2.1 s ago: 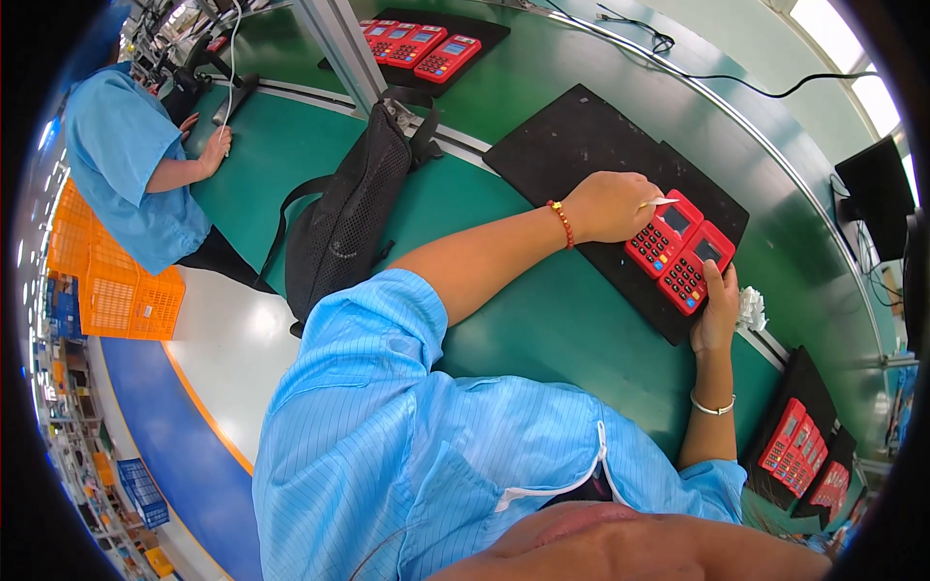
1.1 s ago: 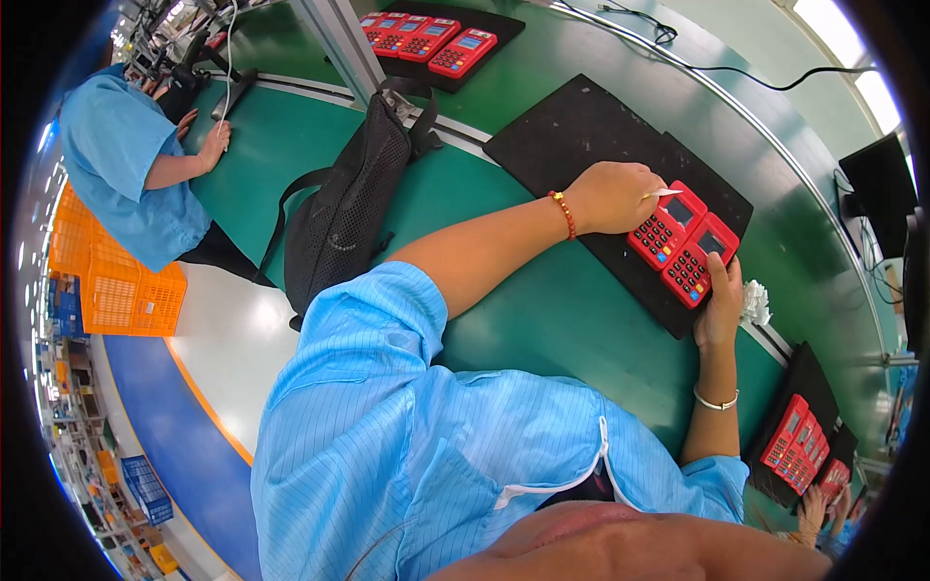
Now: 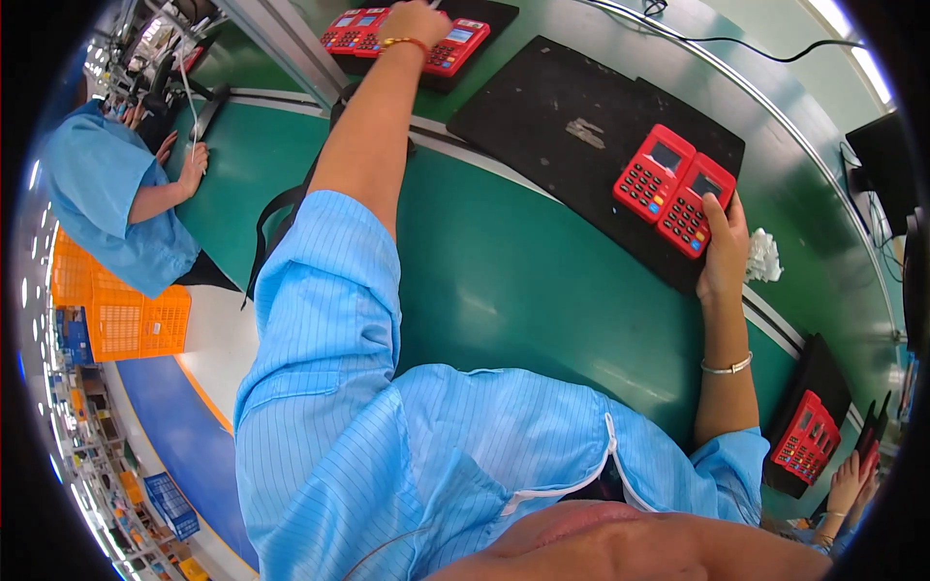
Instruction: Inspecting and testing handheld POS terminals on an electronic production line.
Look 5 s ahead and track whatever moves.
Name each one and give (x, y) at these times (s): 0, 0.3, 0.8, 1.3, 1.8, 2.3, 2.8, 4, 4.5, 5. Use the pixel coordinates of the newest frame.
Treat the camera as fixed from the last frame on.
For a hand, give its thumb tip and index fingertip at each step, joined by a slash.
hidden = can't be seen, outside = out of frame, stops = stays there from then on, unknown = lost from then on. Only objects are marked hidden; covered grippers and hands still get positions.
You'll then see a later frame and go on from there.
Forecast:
white-tipped tweezers with yellow grip: (434, 4) (417, 14) (518, 48) (454, 266) (471, 268) (473, 272) (507, 349) (510, 346) (508, 339) (472, 200)
clump of white and green stickers: (763, 256) (764, 255) (768, 267) (817, 370) (729, 385) (716, 412) (706, 408) (701, 414) (677, 457) (667, 447)
red POS terminal: (652, 173) (652, 173) (652, 173) (684, 295) (712, 301) stops
red POS terminal: (695, 205) (698, 205) (698, 225) (729, 305) (751, 316) stops
red POS terminal: (455, 46) (455, 46) (570, 133) (620, 308) (656, 308) stops
red POS terminal: (339, 8) (339, 8) (553, 97) (572, 270) (598, 292) stops
red POS terminal: (420, 33) (460, 47) (517, 71) (500, 262) (524, 267) (538, 278) stops
black foam mat: (584, 145) (594, 149) (601, 172) (590, 237) (575, 286) stops
left hand: (432, 11)/(422, 14) (422, 12)/(391, 22) (541, 69)/(496, 52) (477, 286)/(498, 204) (497, 279)/(511, 217) (501, 282)/(517, 233) (508, 356)/(516, 333) (512, 360)/(499, 338) (504, 350)/(488, 335) (487, 214)/(494, 239)
right hand: (709, 191)/(711, 176) (711, 191)/(713, 177) (711, 208)/(718, 189) (727, 303)/(767, 251) (588, 366)/(719, 242) (592, 382)/(627, 300) (606, 379)/(621, 312) (602, 381)/(633, 319) (589, 405)/(608, 354) (548, 387)/(572, 388)

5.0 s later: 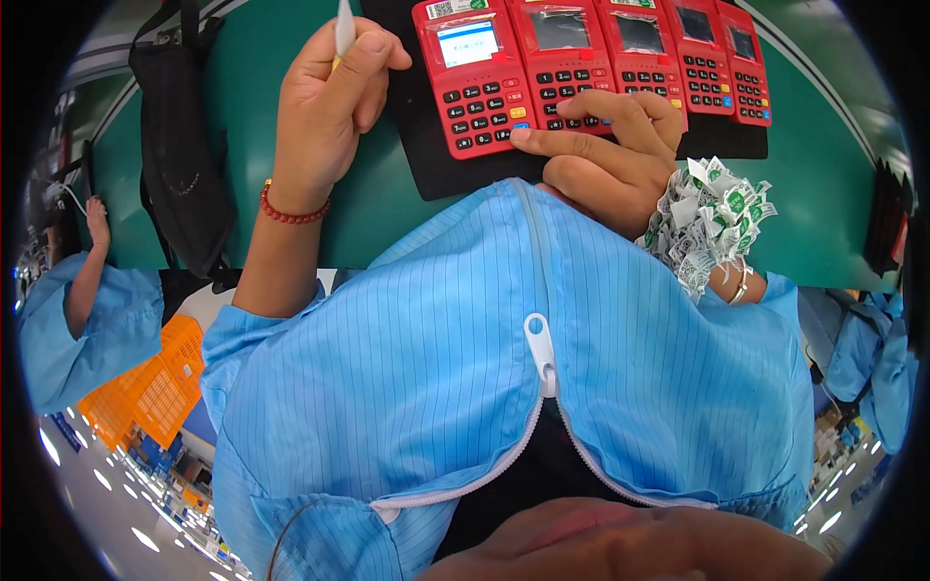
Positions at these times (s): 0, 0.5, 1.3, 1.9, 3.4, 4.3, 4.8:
white-tipped tweezers with yellow grip: (344, 32) (454, 2) (621, 2) hidden hidden (512, 41) (528, 33)
clump of white and green stickers: (708, 221) (765, 97) (735, 102) (737, 132) (690, 125) (693, 119) (674, 119)
left hand: (369, 35)/(396, 57) (573, 10)/outside (662, 10)/outside (498, 18)/(528, 3) (445, 59)/(484, 36) (526, 48)/(551, 16) (532, 44)/(552, 14)
right hand: (542, 189)/(570, 180) (625, 137)/(615, 41) (630, 157)/(631, 63) (606, 209)/(570, 60) (580, 231)/(536, 73) (590, 216)/(553, 85) (584, 229)/(544, 82)

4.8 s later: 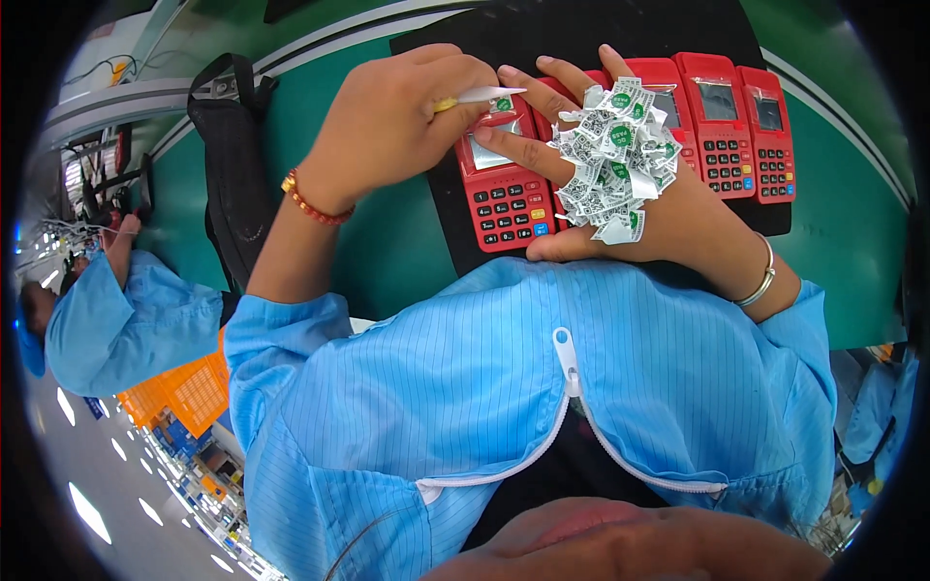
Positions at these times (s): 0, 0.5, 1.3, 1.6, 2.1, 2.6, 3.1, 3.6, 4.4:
white-tipped tweezers with yellow grip: (472, 97) (369, 131) (683, 109) (462, 34) outside (350, 21) (448, 171) (441, 148) (440, 92)
clump of white and green stickers: (616, 157) (599, 170) (805, 208) (860, 237) outside (790, 49) (684, 172) (723, 216) (680, 203)
red POS terminal: (716, 125) (716, 125) (885, 278) (897, 259) (886, 251) (886, 251) (886, 251) (886, 251) hidden
red POS terminal: (769, 134) (769, 134) (893, 299) (902, 273) (894, 258) (894, 258) (894, 258) (894, 258) hidden
red POS terminal: (664, 109) (664, 109) (872, 263) (891, 244) (878, 243) (878, 243) (878, 243) (878, 243) hidden
red POS terminal: (559, 109) (559, 109) (851, 240) (884, 225) (870, 237) (870, 237) (870, 237) (870, 237) hidden
red POS terminal: (504, 171) (504, 171) (833, 188) (869, 205) (863, 232) stops
red POS terminal: outside outside outside outside outside outside (560, 133) (569, 108) (569, 108)
red POS terminal: outside outside outside outside outside (380, 7) (488, 146) (503, 131) (503, 131)
black foam mat: (581, 116) (581, 116) (840, 210) (870, 219) stops
black foam mat: hidden outside outside outside outside outside (581, 108) (586, 118) (586, 118)
left hand: (477, 106)/(492, 77) (408, 159)/(414, 116) (684, 143)/(702, 91) (488, 51)/(506, 16) outside (364, 24)/(358, 34) (467, 204)/(453, 182) (466, 172)/(459, 155) (420, 100)/(447, 79)
right hand: (530, 262)/(490, 138) (526, 249)/(491, 135) (764, 180)/(783, 152) (831, 205)/(839, 181) outside (693, 21)/outside (562, 222)/(603, 79) (570, 203)/(629, 77) (559, 194)/(546, 131)

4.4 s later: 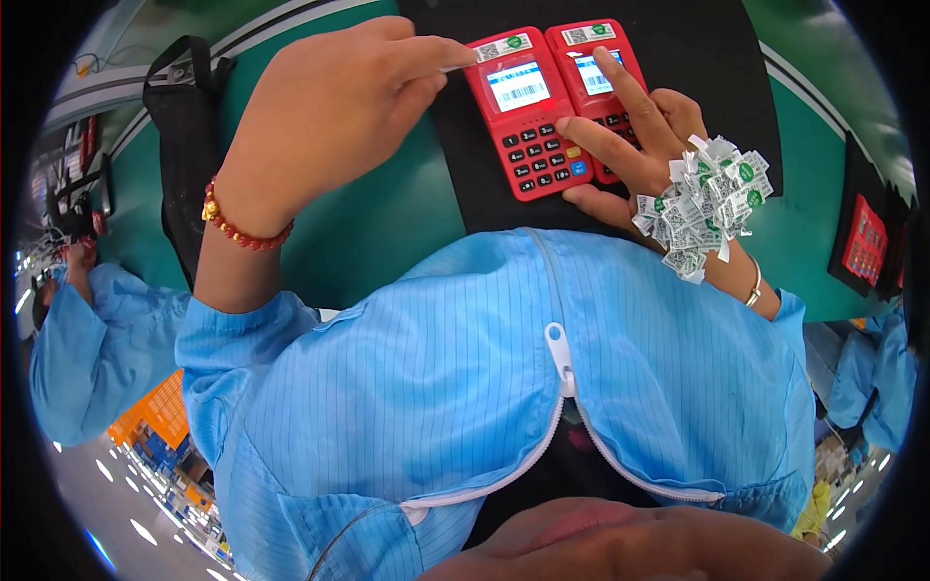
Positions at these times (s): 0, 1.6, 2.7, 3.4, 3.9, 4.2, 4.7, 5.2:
white-tipped tweezers with yellow grip: (453, 67) (479, 16) (554, 26) (572, 22) (583, 20) (586, 54) (588, 128) (589, 116)
clump of white and green stickers: (705, 203) (686, 262) (738, 143) (696, 95) (698, 93) (721, 116) (644, 157) (660, 157)
left hand: (429, 75)/(463, 53) (492, 23)/(477, 7) (533, 37)/(564, 5) (551, 48)/(570, 32) (588, 28)/(586, 3) (647, 159)/(689, 145) (611, 200)/(672, 117) (606, 188)/(701, 108)
right hand: (572, 188)/(567, 119) (569, 226)/(566, 162) (578, 126)/(586, 31) (561, 124)/(588, 16) (561, 125)/(602, 18) (586, 126)/(594, 38) (547, 124)/(541, 38) (607, 144)/(578, 67)

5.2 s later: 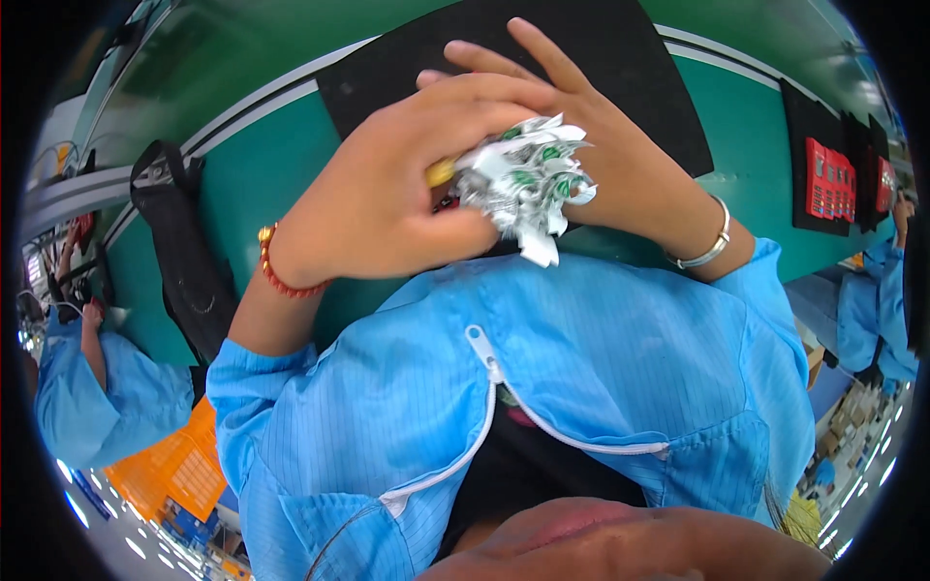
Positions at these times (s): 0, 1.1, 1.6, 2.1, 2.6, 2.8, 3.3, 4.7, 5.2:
white-tipped tweezers with yellow grip: (450, 168) (344, 143) (345, 119) (362, 137) (372, 124) (374, 138) (409, 127) hidden hidden
clump of white and green stickers: (526, 182) (803, 158) hidden hidden hidden hidden hidden hidden hidden
left hand: (488, 223)/(552, 122) (364, 145)/(352, 103) (370, 119)/(359, 72) (376, 133)/(373, 85) (388, 127)/(385, 85) (400, 166)/(383, 140) (432, 160)/(419, 131) unknown
right hand: (491, 181)/(443, 123) (833, 157)/(815, 148) (789, 228)/(782, 217) (723, 161)/(714, 156) (704, 294)/(701, 287) (692, 183)/(673, 152) (540, 31)/(516, 1) (551, 28)/(534, 11) (549, 31)/(531, 14)

